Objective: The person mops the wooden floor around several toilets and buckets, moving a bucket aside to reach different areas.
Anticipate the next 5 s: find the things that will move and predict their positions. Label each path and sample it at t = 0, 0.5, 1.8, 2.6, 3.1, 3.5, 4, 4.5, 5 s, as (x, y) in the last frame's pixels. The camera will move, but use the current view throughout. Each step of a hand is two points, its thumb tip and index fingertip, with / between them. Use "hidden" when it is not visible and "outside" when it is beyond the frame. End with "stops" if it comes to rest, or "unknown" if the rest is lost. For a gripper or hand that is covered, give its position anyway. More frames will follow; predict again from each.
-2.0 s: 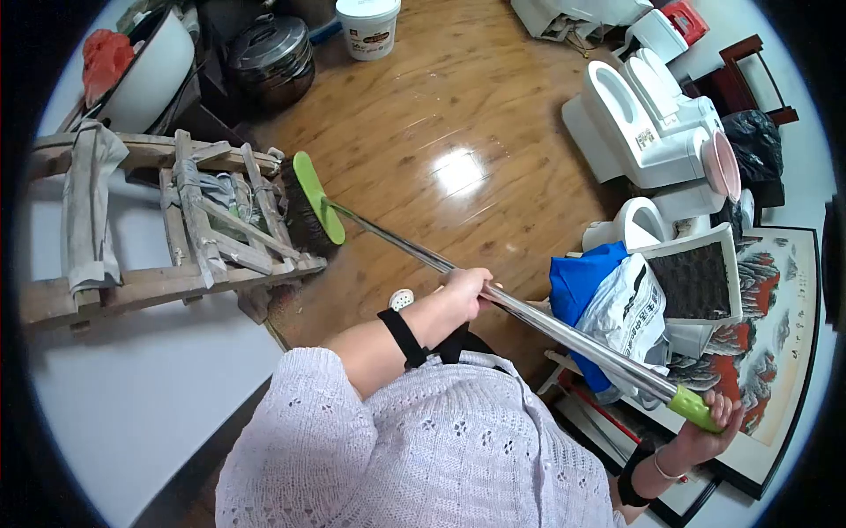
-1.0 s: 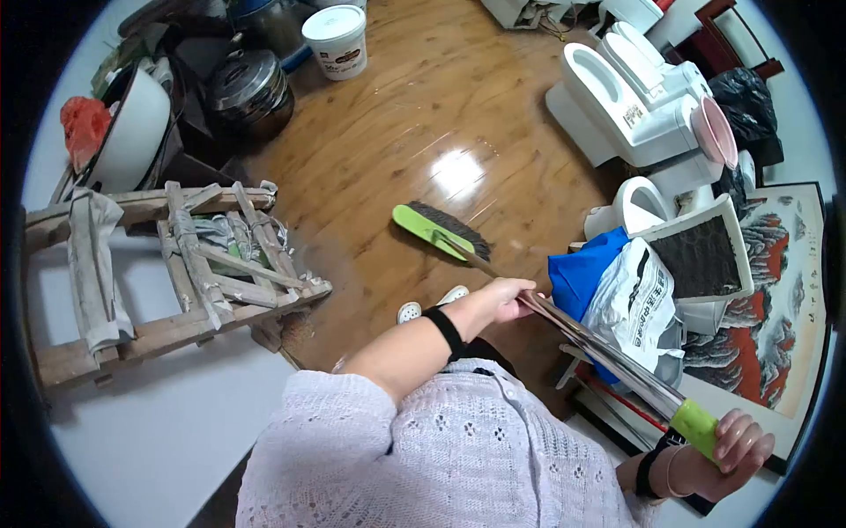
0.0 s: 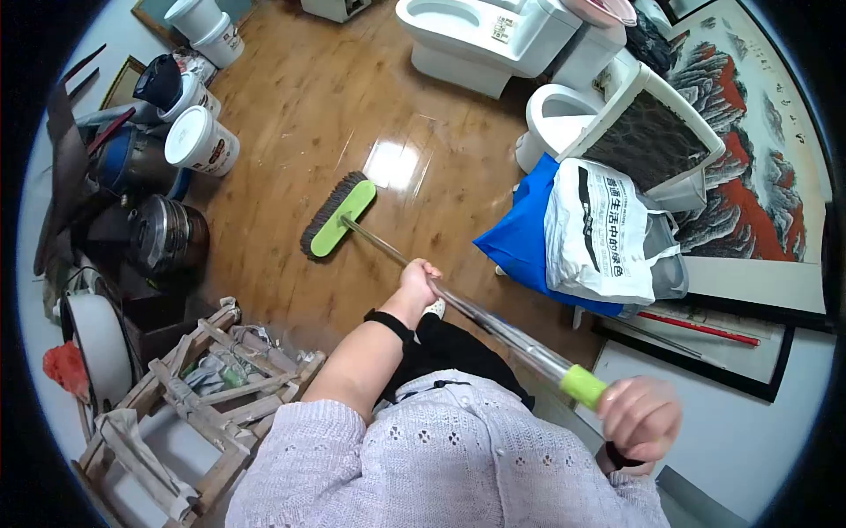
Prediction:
green flat mop with metal handle: (399, 257) (459, 199) (360, 255) (486, 199) (433, 64) (439, 114) (490, 231) (494, 121) (478, 141)
left hand: (425, 260)/(423, 265) (501, 214)/(503, 220) (403, 271)/(404, 272) (516, 263)/(515, 263) (445, 99)/(444, 105) (448, 153)/(443, 157) (509, 317)/(503, 321) (502, 172)/(501, 177) (489, 188)/(480, 192)
right hand: (621, 457)/(628, 449) (616, 440)/(598, 444) (615, 454)/(599, 463) (659, 374)/(647, 368) (516, 137)/(522, 132) (499, 232)/(507, 227) (564, 466)/(561, 448) (559, 219)/(560, 222) (508, 284)/(521, 274)

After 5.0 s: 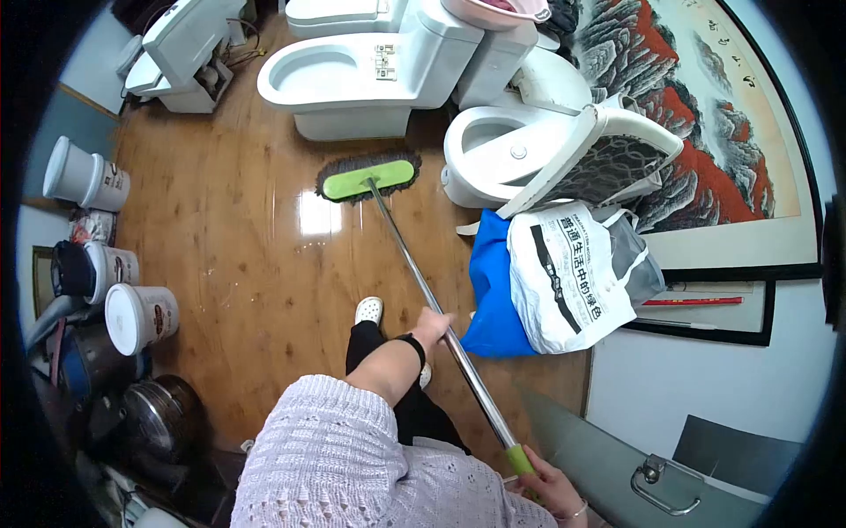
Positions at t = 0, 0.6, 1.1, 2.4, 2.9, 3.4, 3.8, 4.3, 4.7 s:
green flat mop with metal handle: (426, 290) (417, 364) (279, 247) (205, 53) (174, 65) (177, 118) (165, 123) (188, 58) (197, 31)
left hand: (452, 318)/(444, 321) (471, 381)/(469, 385) (350, 268)/(346, 273) (247, 72)/(247, 71) (210, 77)/(211, 85) (210, 162)/(216, 170) (193, 180)/(198, 182) (201, 86)/(204, 87) (213, 53)/(212, 55)
right hand: (520, 479)/(525, 451) (585, 514)/(583, 487) (390, 377)/(394, 337) (226, 42)/(229, 47) (166, 50)/(173, 59) (116, 167)/(139, 171) (89, 186)/(108, 181) (136, 94)/(148, 99) (157, 50)/(165, 54)

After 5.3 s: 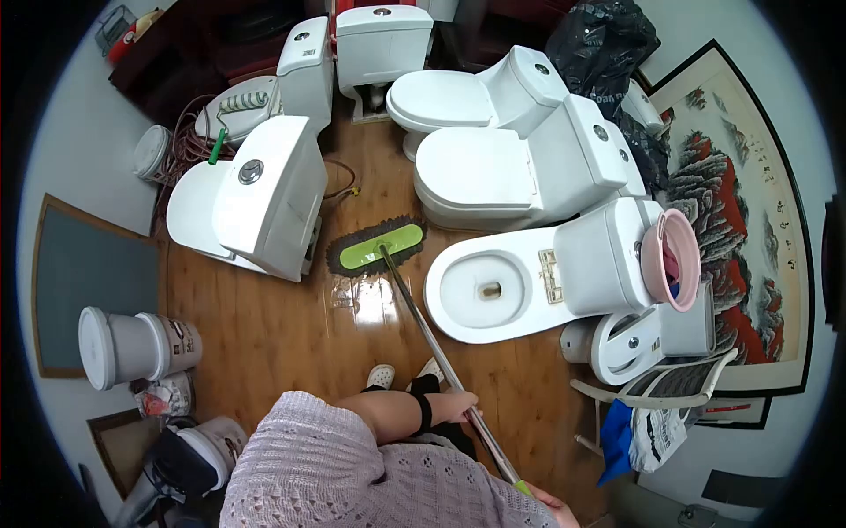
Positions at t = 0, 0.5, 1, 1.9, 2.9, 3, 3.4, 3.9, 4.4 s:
green flat mop with metal handle: (434, 346) (453, 281) (415, 188) (403, 190) (402, 205) (408, 214) (436, 236) (414, 202) (407, 170)
left hand: (475, 400)/(471, 398) (482, 327)/(480, 326) (439, 232)/(441, 234) (422, 221)/(417, 225) (424, 231)/(422, 237) (433, 247)/(431, 253) (486, 282)/(479, 287) (450, 238)/(447, 244) (432, 196)/(431, 203)
right hand: (542, 500)/(534, 496) (560, 407)/(547, 396) (494, 269)/(484, 267) (463, 279)/(458, 273) (479, 291)/(474, 283) (493, 308)/(487, 298) (574, 354)/(564, 348) (516, 303)/(513, 297) (485, 226)/(479, 231)

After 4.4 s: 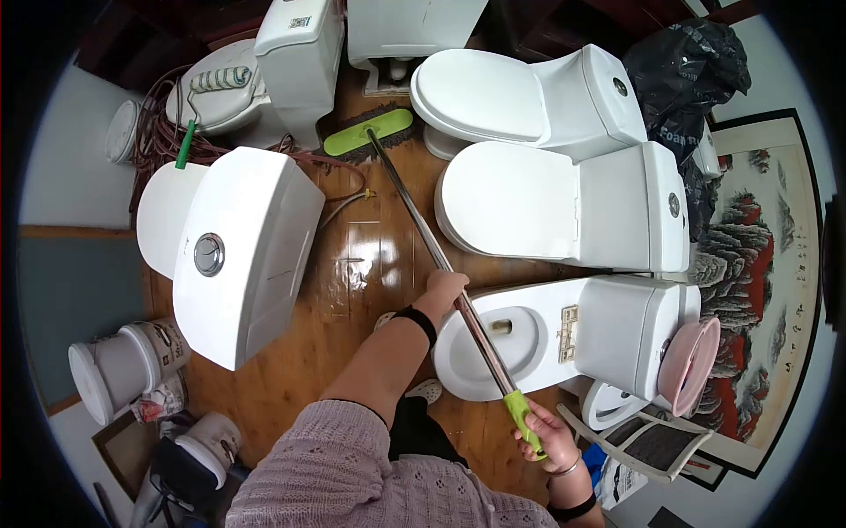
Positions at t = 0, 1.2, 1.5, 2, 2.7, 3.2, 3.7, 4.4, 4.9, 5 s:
green flat mop with metal handle: (438, 255) (416, 225) (441, 309) (485, 426) (470, 447) (470, 468) (453, 454) (429, 433) (399, 508) (380, 507)
left hand: (464, 279)/(461, 286) (438, 254)/(431, 258) (465, 335)/(448, 331) (516, 442)/(503, 438) (510, 455)/(503, 455) (503, 473)/(499, 473) (481, 465)/(478, 467) (465, 414)/(466, 414) (388, 461)/(390, 462) (367, 456)/(369, 457)
right hand: (531, 418)/(521, 402) (477, 390)/(467, 377) (510, 468)/(503, 452) outside/(549, 525) outside outside outside outside outside outside

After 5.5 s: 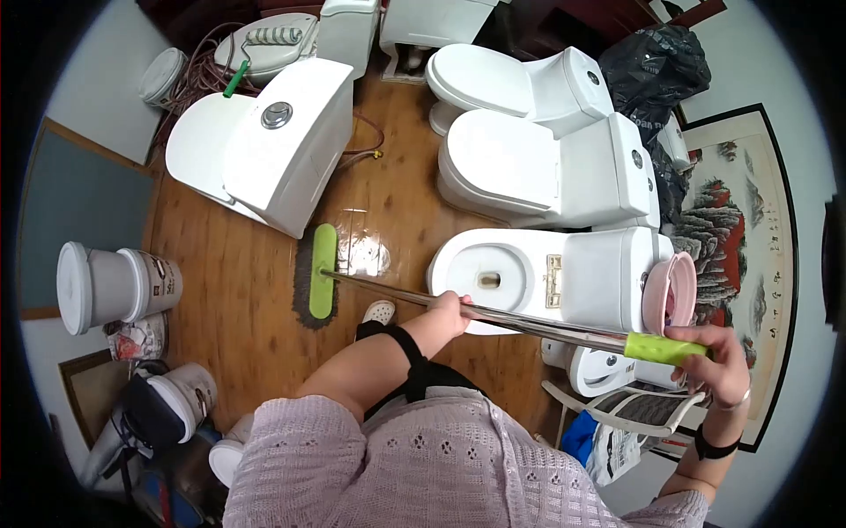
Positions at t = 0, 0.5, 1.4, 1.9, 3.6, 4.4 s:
green flat mop with metal handle: (478, 314) (512, 249) (589, 208) (579, 193) (472, 440) (285, 441)
left hand: (457, 298)/(458, 294) (485, 243)/(488, 247) (573, 224)/(577, 224) (559, 205)/(560, 207) (495, 411)/(495, 411) (349, 425)/(333, 413)
right hand: (689, 362)/(676, 335) (748, 395)/(733, 386) (755, 191)/(750, 211) (777, 163)/(775, 183) (670, 506)/(668, 499) outside

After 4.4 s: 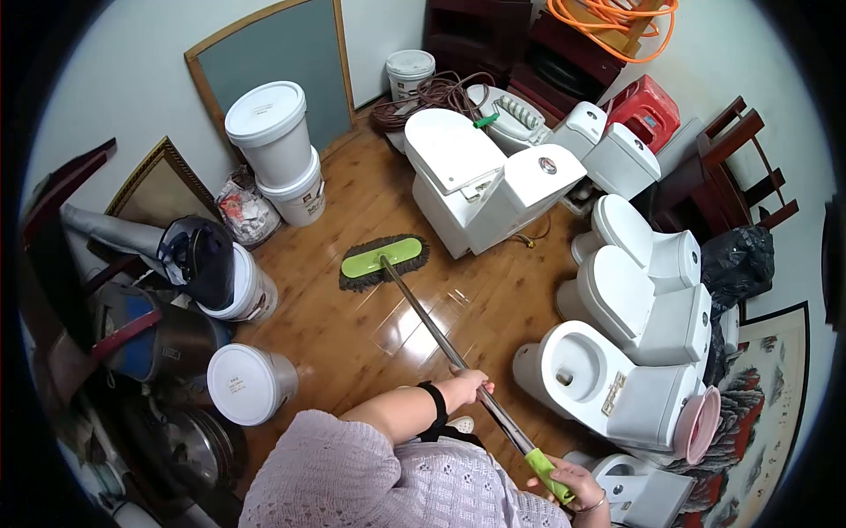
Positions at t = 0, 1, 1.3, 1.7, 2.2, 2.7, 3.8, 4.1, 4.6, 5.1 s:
green flat mop with metal handle: (447, 348) (443, 186) (423, 158) (388, 131) (412, 162) (393, 134) (434, 245) (402, 198) (449, 306) (545, 448)
left hand: (483, 380)/(461, 371) (463, 216)/(462, 218) (444, 189)/(442, 191) (406, 158)/(404, 161) (452, 192)/(441, 204) (412, 159)/(400, 161) (462, 284)/(454, 285) (419, 226)/(402, 223) (463, 337)/(439, 325) (576, 486)/(572, 486)
right hand: (552, 475)/(535, 461) (530, 226)/(515, 227) (497, 185)/(487, 189) (436, 147)/(432, 153) (497, 171)/(494, 185) (441, 155)/(436, 163) (526, 325)/(516, 324) (452, 260)/(447, 261) (535, 434)/(529, 427) outside

